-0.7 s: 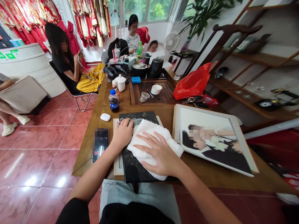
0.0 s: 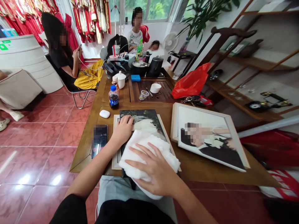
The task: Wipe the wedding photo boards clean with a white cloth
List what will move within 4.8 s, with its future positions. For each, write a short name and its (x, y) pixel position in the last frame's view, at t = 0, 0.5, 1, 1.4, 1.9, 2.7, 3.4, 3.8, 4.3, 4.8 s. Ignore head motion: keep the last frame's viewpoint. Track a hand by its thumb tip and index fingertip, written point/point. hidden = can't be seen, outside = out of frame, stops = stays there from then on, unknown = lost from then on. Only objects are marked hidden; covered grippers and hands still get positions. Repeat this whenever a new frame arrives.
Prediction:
white cloth: (149, 161) (168, 161) (160, 160) (175, 158) (148, 160) (173, 159) (154, 154) (158, 169) (162, 150) (151, 183)
left hand: (132, 125)/(134, 119) (131, 127)/(133, 120) (130, 126)/(132, 120) (130, 126)/(132, 120) (131, 125)/(132, 120) (138, 130)/(137, 121) (136, 128)/(138, 121) stops
right hand: (137, 177)/(124, 163) (151, 169)/(140, 156) (145, 170)/(134, 157) (155, 160)/(147, 149) (133, 173)/(123, 158) (154, 163)/(148, 150) (138, 164)/(129, 152) (166, 180)/(151, 166) (147, 156)/(138, 146) (152, 208)/(134, 191)

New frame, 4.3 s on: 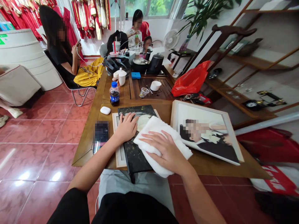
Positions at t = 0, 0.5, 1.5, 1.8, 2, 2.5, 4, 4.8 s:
white cloth: (162, 144) (151, 175) (151, 150) (152, 154) (161, 155) (166, 157) (156, 155) (154, 152)
right hand: (147, 151)/(139, 141) (153, 197)/(135, 182) (135, 169)/(124, 155) (139, 178)/(126, 163) (149, 175)/(136, 160) (147, 172)/(139, 157) (137, 166)/(130, 151) (135, 162)/(128, 148)

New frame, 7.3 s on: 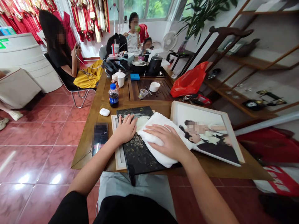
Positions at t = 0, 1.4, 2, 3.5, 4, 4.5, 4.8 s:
white cloth: (164, 138) (167, 145) (159, 122) (162, 134) (165, 140) (159, 120) (163, 133)
right hand: (149, 141)/(143, 131) (152, 150)/(144, 139) (145, 124)/(141, 116) (149, 144)/(141, 133) (153, 151)/(144, 139) (145, 124)/(141, 116) (149, 142)/(142, 131)

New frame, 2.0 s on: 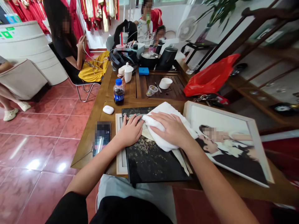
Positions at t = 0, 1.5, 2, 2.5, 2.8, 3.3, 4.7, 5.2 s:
white cloth: (168, 126) (171, 140) (174, 148) (168, 123) (172, 139) (180, 152) (167, 163) (167, 149)
right hand: (151, 127)/(148, 117) (155, 149)/(147, 136) (159, 158)/(149, 143) (151, 126)/(148, 117) (155, 147)/(147, 134) (162, 160)/(153, 144) (154, 176)/(140, 156) (151, 160)/(140, 143)

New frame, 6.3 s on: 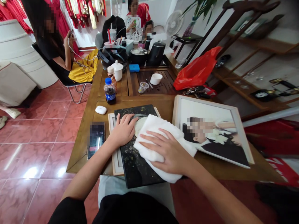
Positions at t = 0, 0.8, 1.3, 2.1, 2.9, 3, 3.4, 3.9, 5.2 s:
white cloth: (164, 147) (151, 166) (172, 158) (160, 123) (165, 145) (162, 137) (160, 143) (163, 160) (150, 167)
right hand: (152, 158)/(138, 144) (133, 186)/(122, 162) (153, 166)/(143, 149) (144, 122)/(141, 113) (149, 149)/(141, 136) (145, 141)/(140, 129) (147, 153)/(135, 141) (150, 176)/(135, 158) (145, 193)/(123, 174)

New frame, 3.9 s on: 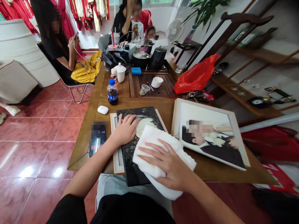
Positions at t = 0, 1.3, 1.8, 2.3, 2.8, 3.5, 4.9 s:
white cloth: (164, 159) (150, 166) (170, 160) (163, 127) (161, 124) (170, 162) (153, 124)
left hand: (134, 128)/(140, 120) (135, 128)/(139, 120) (134, 128)/(139, 120) (135, 128)/(139, 121) (135, 128)/(139, 121) (133, 124)/(134, 116) (127, 123)/(128, 115)
right hand: (150, 175)/(136, 157) (145, 191)/(123, 172) (159, 174)/(143, 157) (147, 130)/(142, 121) (146, 126)/(143, 117) (159, 179)/(142, 160) (137, 130)/(131, 122)

